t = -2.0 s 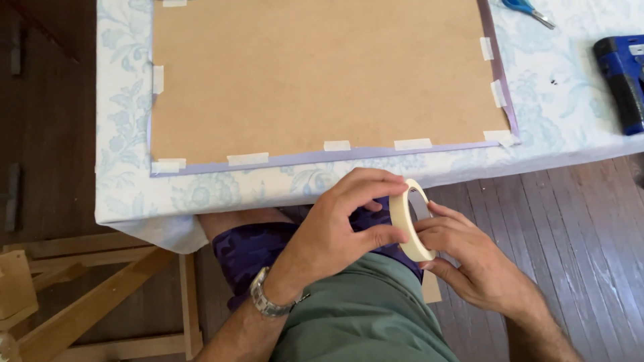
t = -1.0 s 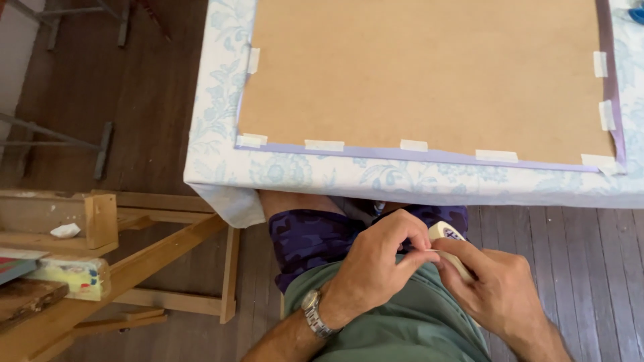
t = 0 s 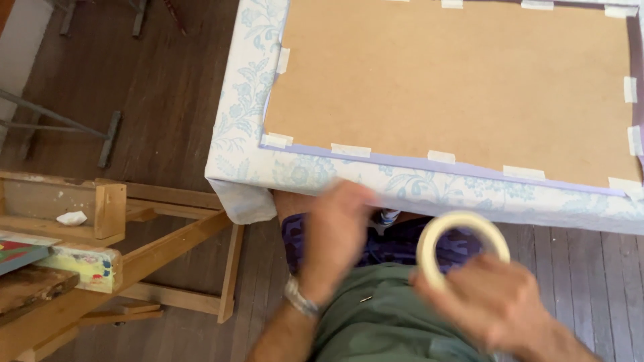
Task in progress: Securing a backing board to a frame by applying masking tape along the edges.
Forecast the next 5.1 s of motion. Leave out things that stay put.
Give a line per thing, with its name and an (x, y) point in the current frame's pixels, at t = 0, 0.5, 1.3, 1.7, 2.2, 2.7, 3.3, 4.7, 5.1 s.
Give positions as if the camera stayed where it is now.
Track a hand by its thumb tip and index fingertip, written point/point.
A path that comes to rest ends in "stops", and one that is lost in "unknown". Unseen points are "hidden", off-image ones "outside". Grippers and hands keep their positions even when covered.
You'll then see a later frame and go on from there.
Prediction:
cream masking tape roll: (463, 253) (480, 96) (480, 96) (480, 96) (480, 96) (480, 96) (480, 96) (457, 131) (429, 257)
strip of masking tape: (378, 214) (323, 182) (303, 149) (308, 142) (307, 145) (308, 146) (308, 147) (311, 151) (311, 151)
left hand: (361, 200)/(375, 201) (318, 183)/(325, 175) (306, 153)/(309, 130) (300, 140)/(302, 127) (298, 144)/(303, 132) (304, 142)/(302, 137) (300, 144)/(291, 132) (400, 165)/(390, 135) (433, 253)/(428, 260)
right hand: (435, 279)/(419, 278) (393, 167)/(395, 131) (320, 145)/(316, 123) (316, 147)/(322, 131) (314, 148)/(323, 136) (316, 140)/(329, 136) (324, 141)/(336, 133) (460, 156)/(461, 144) (438, 278)/(434, 241)

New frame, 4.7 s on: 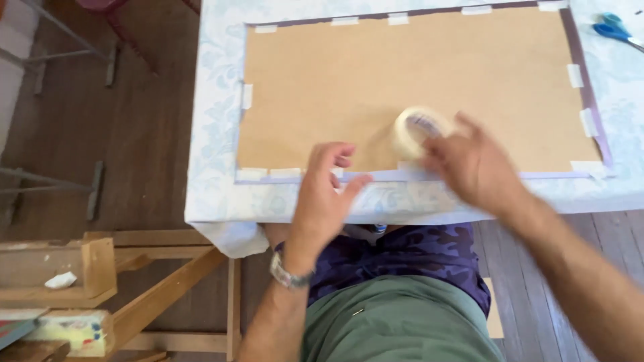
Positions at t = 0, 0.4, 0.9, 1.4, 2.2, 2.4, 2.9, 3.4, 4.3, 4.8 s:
cream masking tape roll: (423, 134) (418, 262) (424, 260) (552, 205) (613, 159) (623, 152) outside stops
frame with brown backing board: (411, 96) (411, 96) (411, 96) (411, 96) (411, 96) (411, 96) (411, 96) (411, 96) (594, 53) outside
short piece of masking tape: hidden hidden (390, 275) (309, 230) (405, 250) (405, 254) (409, 226) (412, 189) (411, 270) hidden
left hand: (369, 178)/(354, 151) (410, 261)/(407, 268) (408, 272)/(389, 278) (329, 233)/(288, 177) (389, 292)/(406, 238) (394, 301)/(401, 235) (336, 88)/(327, 61) (380, 17)/(386, 26) outside unknown
right hand: (426, 159)/(426, 147) (424, 283)/(415, 247) (409, 283)/(405, 277) (517, 220)/(509, 203) (410, 257)/(399, 226) (409, 254)/(399, 247) (413, 239)/(401, 233) (423, 204)/(410, 197) (426, 283)/(410, 273) (435, 247)/(438, 195)

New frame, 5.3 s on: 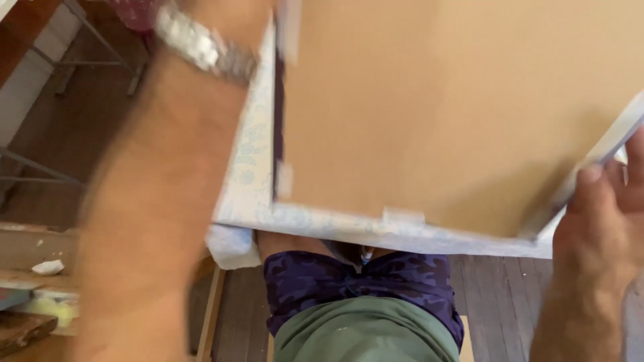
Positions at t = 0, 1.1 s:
frame with brown backing board: (438, 70) (405, 165)
left hand: outside/(314, 22) (275, 248)/(282, 238)
right hand: (583, 163)/(621, 124) (485, 241)/(510, 212)

